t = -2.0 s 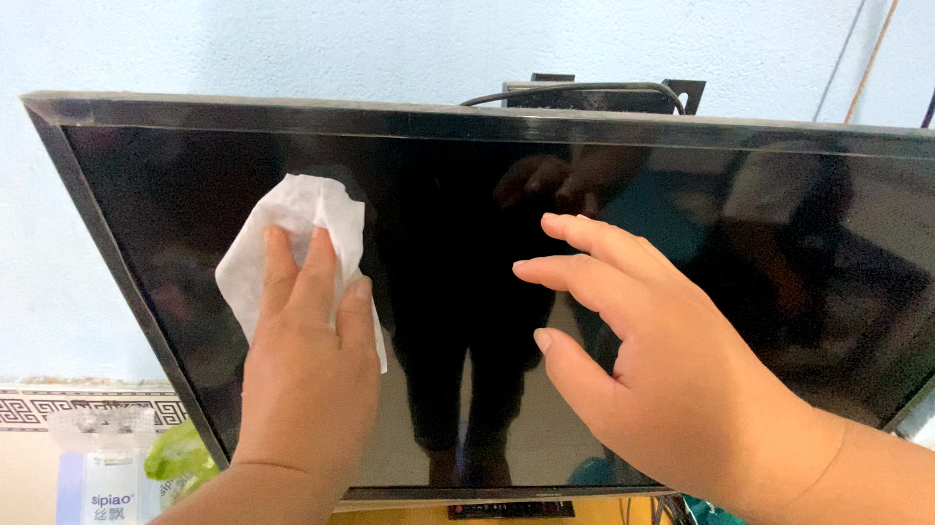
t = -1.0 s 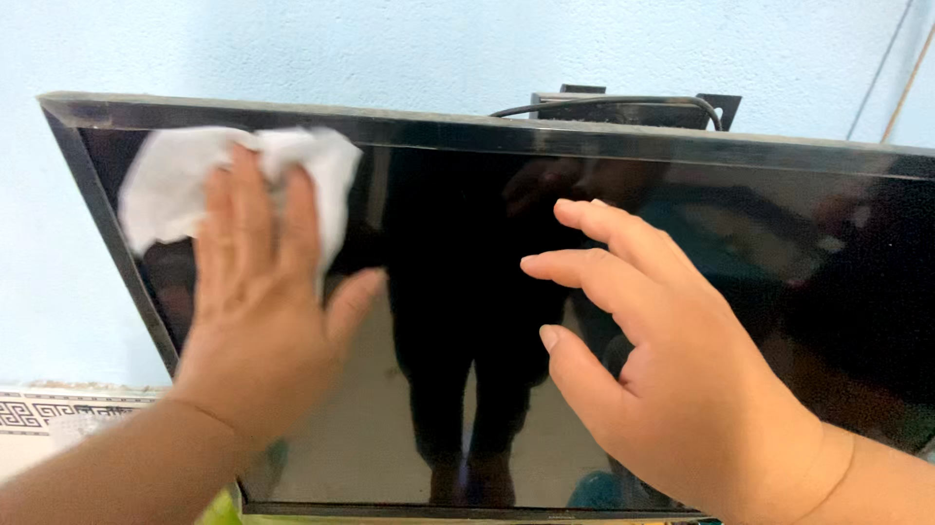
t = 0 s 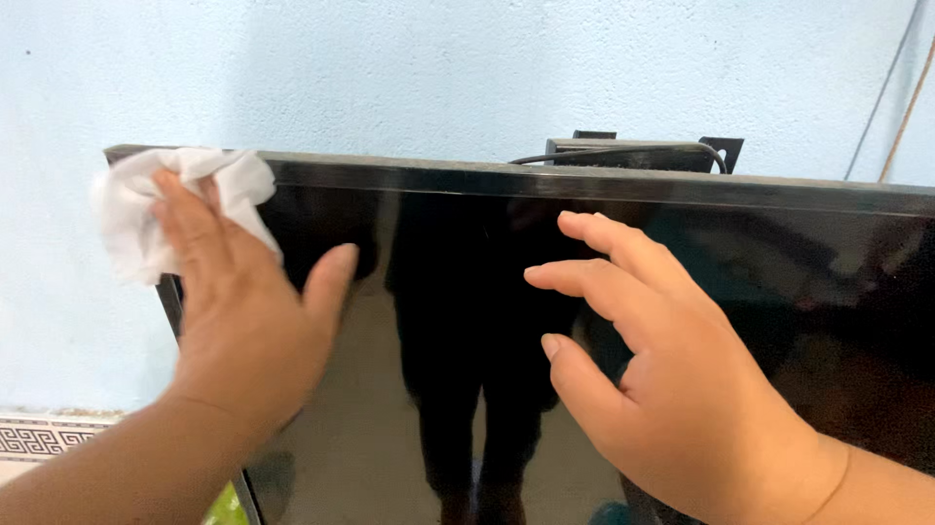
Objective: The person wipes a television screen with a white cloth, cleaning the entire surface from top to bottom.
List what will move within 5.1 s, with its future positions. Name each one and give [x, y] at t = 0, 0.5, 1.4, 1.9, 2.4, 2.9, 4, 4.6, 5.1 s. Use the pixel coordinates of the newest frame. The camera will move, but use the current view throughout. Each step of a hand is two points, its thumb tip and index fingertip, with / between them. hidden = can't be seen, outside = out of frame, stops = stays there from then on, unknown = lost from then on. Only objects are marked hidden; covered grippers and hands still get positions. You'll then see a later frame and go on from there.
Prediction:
white cleaning cloth: [184, 209] [189, 222] [451, 241] [274, 230] [488, 283] [475, 298] [699, 262] [717, 293] [814, 296]
left hand: [339, 252]/[205, 214] [344, 264]/[209, 194] [537, 340]/[491, 231] [426, 280]/[317, 198] [506, 407]/[529, 315] [412, 362]/[458, 290] [448, 347]/[456, 253] [488, 348]/[461, 237] [577, 386]/[558, 268]
right hand: [557, 353]/[535, 277] [569, 363]/[549, 287] [581, 421]/[555, 318] [553, 416]/[531, 310] [489, 467]/[490, 325] [451, 439]/[452, 322] [608, 332]/[673, 240] [632, 372]/[684, 282] [697, 389]/[766, 282]

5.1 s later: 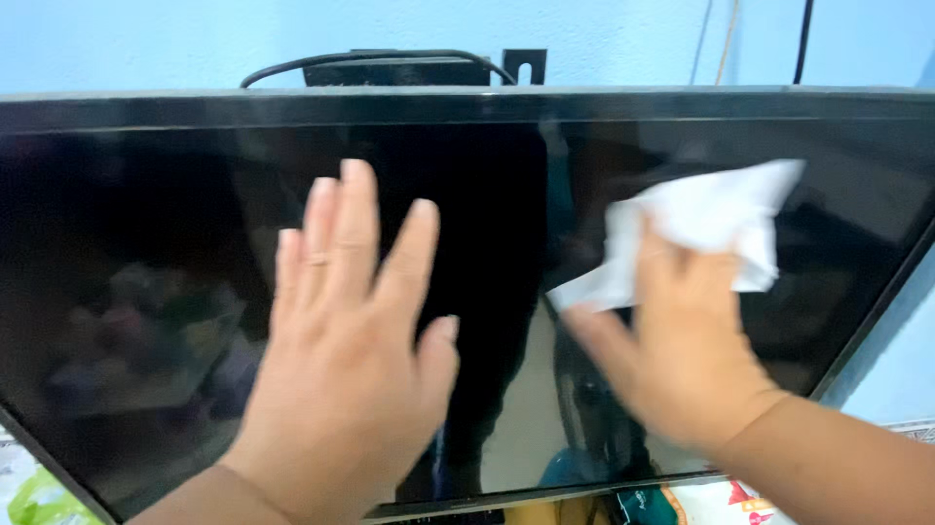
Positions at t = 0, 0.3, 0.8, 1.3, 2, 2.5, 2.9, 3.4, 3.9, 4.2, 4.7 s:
white cleaning cloth: [690, 230] [714, 226] [661, 233] [909, 207] [793, 317] [546, 341] [724, 312] [682, 377] [665, 384] [784, 366] [603, 390]
left hand: [446, 325]/[419, 203] [535, 336]/[531, 216] [568, 338]/[568, 219] [566, 348]/[570, 227] [520, 402]/[519, 286] [450, 404]/[450, 292] [455, 441]/[459, 322] [526, 449]/[539, 330] [552, 444]/[567, 334] [550, 454]/[569, 338] [503, 449]/[518, 335]
right hand: [587, 327]/[652, 221] [620, 307]/[675, 202] [575, 352]/[610, 230] [801, 227]/outside [711, 324]/[820, 286] [487, 461]/[487, 352] [657, 324]/[750, 283] [764, 308]/[695, 328] [596, 475]/[618, 379] [736, 408]/[796, 330] [554, 506]/[541, 419]

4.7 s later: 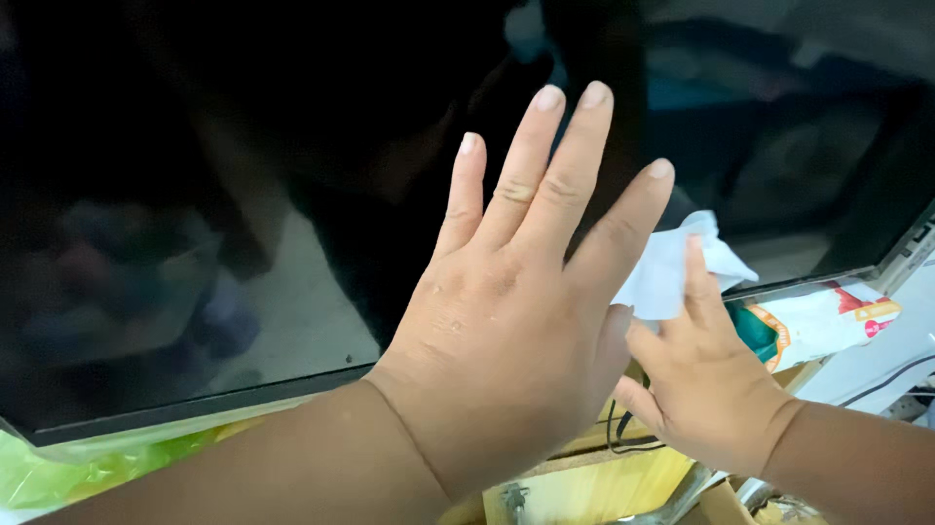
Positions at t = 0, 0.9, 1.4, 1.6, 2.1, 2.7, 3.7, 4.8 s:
white cleaning cloth: [679, 270] [520, 141] [544, 233] [567, 242] [637, 171] [750, 204] [722, 0] outside
left hand: [623, 317]/[663, 174] [462, 360]/[469, 221] [494, 362]/[497, 223] [509, 365]/[517, 231] [544, 354]/[552, 211] [589, 366]/[594, 223] [648, 194]/[725, 34] [478, 143]/outside
right hand: [617, 388]/[608, 303] [480, 280]/[462, 201] [487, 374]/[465, 286] [528, 376]/[501, 299] [540, 302]/[552, 196] [661, 294]/[710, 190] [632, 167]/[623, 36] [576, 104]/[521, 22]

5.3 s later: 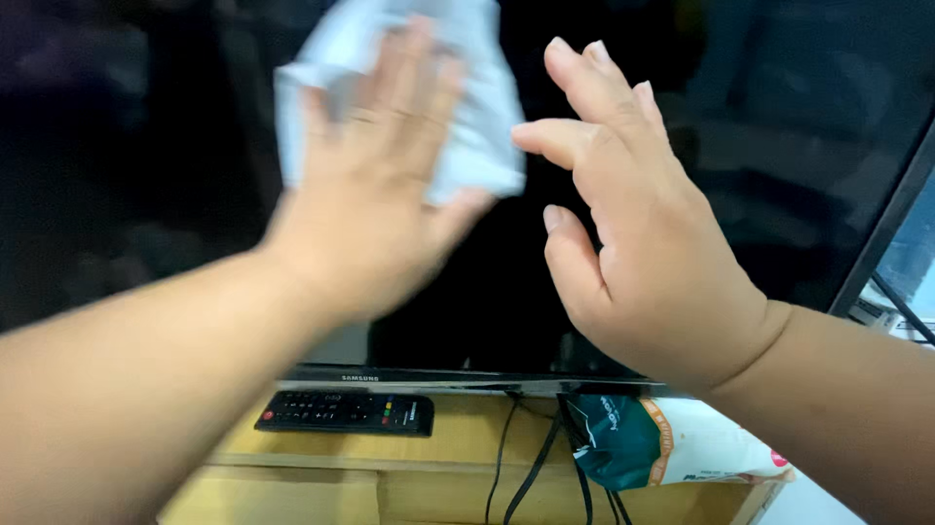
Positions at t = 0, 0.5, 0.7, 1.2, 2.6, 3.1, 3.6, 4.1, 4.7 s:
white cleaning cloth: [402, 102] [362, 83] [304, 94] [178, 97] [9, 52] [80, 68] [269, 133] [257, 114] [382, 129]
left hand: [469, 200]/[432, 64] [463, 146]/[405, 11] [390, 130]/outside [287, 158]/[205, 15] [169, 88]/outside [201, 141]/outside [342, 217]/[307, 106] [373, 205]/[325, 79] [439, 232]/[449, 110]
right hand: [563, 214]/[523, 135] [478, 195]/[443, 91] [447, 181]/[411, 48] [338, 149]/outside [369, 94]/outside [372, 108]/outside [388, 135]/outside [431, 170]/[430, 25] [347, 222]/[397, 112]

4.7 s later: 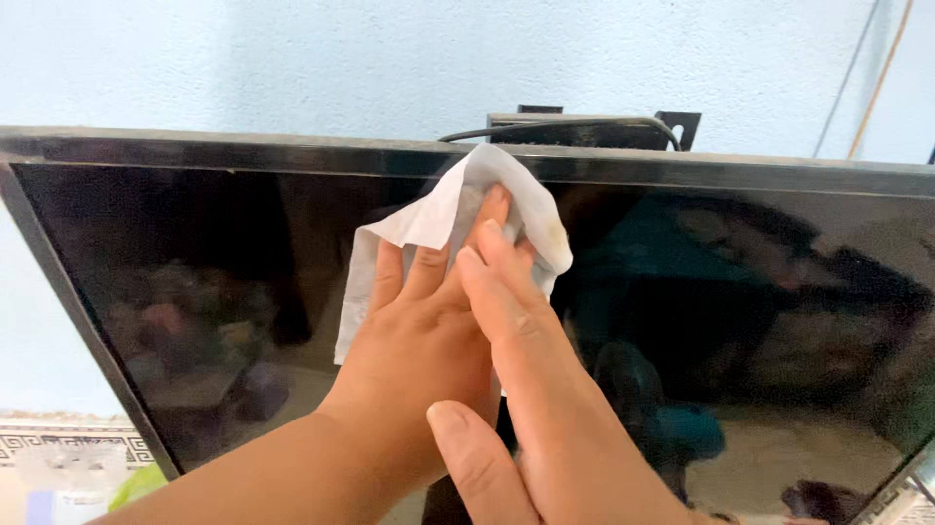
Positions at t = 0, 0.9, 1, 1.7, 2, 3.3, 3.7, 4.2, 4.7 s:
white cleaning cloth: [453, 248] [513, 277] [532, 276] [683, 273] [800, 277] outside outside outside outside
left hand: [516, 352]/[526, 228] [452, 336]/[507, 245] [444, 345]/[494, 236] [496, 388]/[535, 292] [540, 393]/[573, 300] [722, 401]/[741, 294] [800, 429]/[833, 313] [789, 435]/[829, 320] [754, 469]/[800, 342]
right hand: [450, 405]/[487, 257] [435, 409]/[448, 292] [458, 386]/[472, 274] [589, 327]/[651, 225] [691, 302]/[810, 223] [921, 309]/outside [833, 349]/outside [921, 296]/outside [912, 312]/outside

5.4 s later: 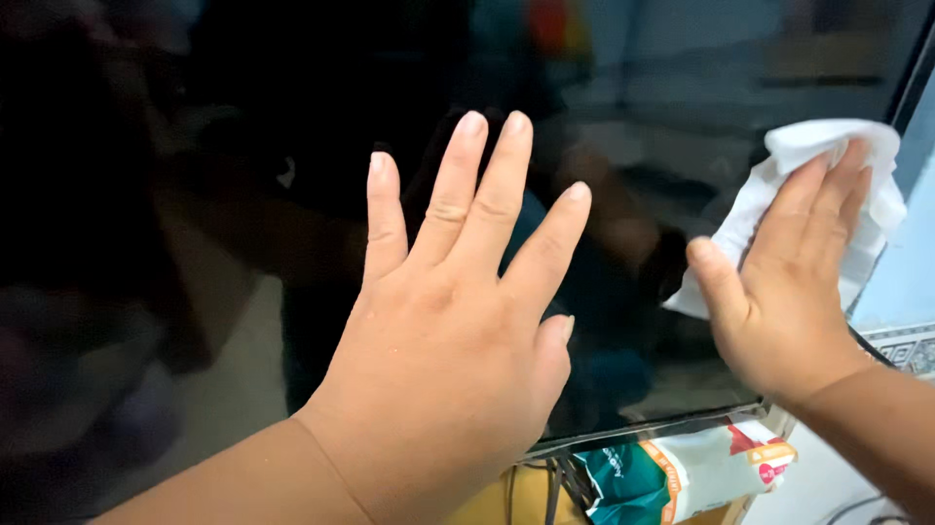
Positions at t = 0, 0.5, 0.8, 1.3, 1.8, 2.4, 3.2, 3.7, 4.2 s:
white cleaning cloth: [796, 226] [724, 358] [691, 372] [602, 382] [497, 349] [415, 304] [352, 276] [172, 158] [175, 364]
left hand: [565, 340]/[578, 197] [541, 364]/[540, 228] [500, 377]/[496, 246] [466, 401]/[442, 277] [332, 433]/[295, 300] [285, 419]/[306, 307] [165, 357]/[147, 238] [34, 381]/outside outside
right hand: [698, 255]/[820, 166] [634, 405]/[716, 311] [600, 428]/[669, 351] [517, 469]/[555, 366] [441, 447]/[437, 345] [354, 395]/[331, 293] [270, 348]/[250, 235] [104, 251]/[14, 108] [126, 474]/[4, 410]

